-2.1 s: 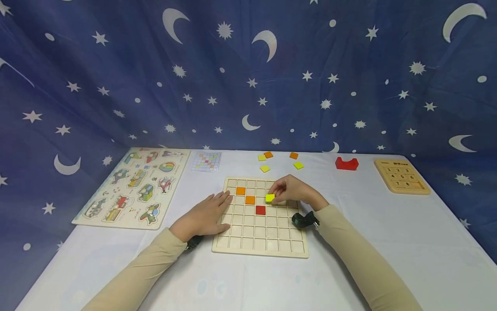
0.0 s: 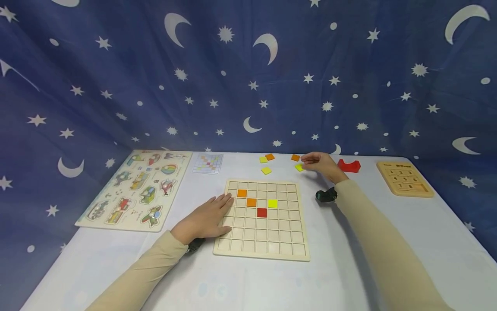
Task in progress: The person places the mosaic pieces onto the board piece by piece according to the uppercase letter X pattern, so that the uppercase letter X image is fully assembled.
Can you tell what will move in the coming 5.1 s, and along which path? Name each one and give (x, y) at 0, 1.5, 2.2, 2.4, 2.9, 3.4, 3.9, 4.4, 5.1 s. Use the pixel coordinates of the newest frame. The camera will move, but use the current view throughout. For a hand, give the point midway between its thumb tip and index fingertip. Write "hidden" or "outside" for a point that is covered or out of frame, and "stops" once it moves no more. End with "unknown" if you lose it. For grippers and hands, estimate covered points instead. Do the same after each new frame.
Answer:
yellow square tile: (299, 168) (299, 172) (292, 178) (287, 183) (283, 192) stops
right hand: (300, 163) (300, 173) (293, 180) (289, 186) (284, 194) (283, 196) (283, 197) (283, 191) (275, 170)

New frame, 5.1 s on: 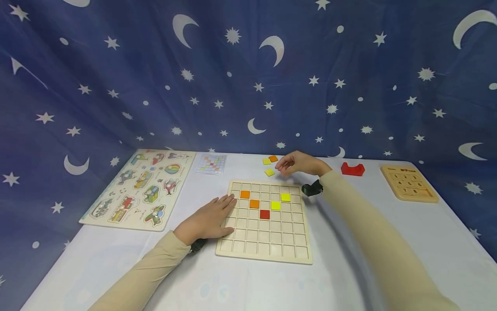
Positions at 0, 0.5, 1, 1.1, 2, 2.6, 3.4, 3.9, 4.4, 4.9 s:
yellow square tile: (269, 172) (269, 172) (269, 172) (269, 172) (273, 172) (278, 172) (277, 172) (275, 172) (271, 185) (261, 205)
right hand: (278, 172) (271, 167) (268, 171) (269, 171) (275, 171) (279, 171) (278, 173) (276, 174) (272, 187) (262, 208)

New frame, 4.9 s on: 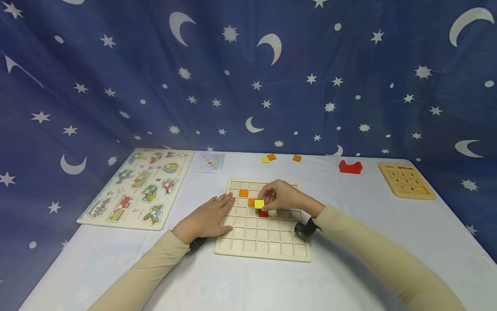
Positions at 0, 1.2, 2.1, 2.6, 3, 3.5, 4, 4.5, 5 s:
yellow square tile: (259, 204) (252, 222) stops
yellow square tile: (265, 160) (265, 160) (265, 160) (265, 160) (264, 160) (264, 161) (265, 162) (263, 166) (261, 169)
right hand: (260, 206) (252, 223) (262, 195) (265, 167) (265, 162) (265, 163) (265, 163) (264, 166) (261, 169)

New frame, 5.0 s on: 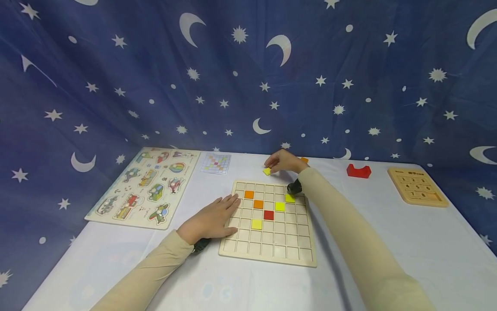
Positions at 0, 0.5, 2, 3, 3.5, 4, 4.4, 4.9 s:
yellow square tile: (267, 171) (266, 172) (265, 166) (258, 210) (248, 224) (245, 230) stops
right hand: (267, 170) (267, 173) (265, 169) (259, 212) (249, 227) (246, 233) stops

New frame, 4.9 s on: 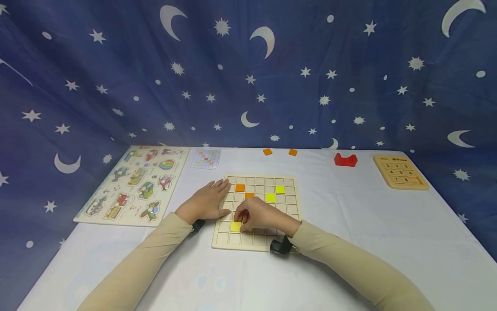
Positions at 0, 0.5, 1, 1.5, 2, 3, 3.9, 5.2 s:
orange square tile: (293, 152) (293, 152) (293, 152) (293, 152) (292, 152) (291, 155) (290, 158) (281, 186)
right hand: (238, 227) (247, 212) (271, 181) (287, 161) (291, 153) (290, 156) (290, 159) (281, 189)

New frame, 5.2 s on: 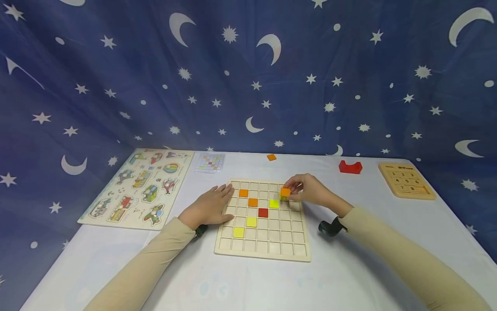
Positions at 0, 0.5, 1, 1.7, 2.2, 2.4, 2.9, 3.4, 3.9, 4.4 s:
orange square tile: (285, 192) (279, 211) (275, 222) stops
right hand: (285, 194) (279, 214) (274, 224) (274, 226) (275, 227) (275, 226) (279, 209) (281, 175) (278, 155) (274, 154)

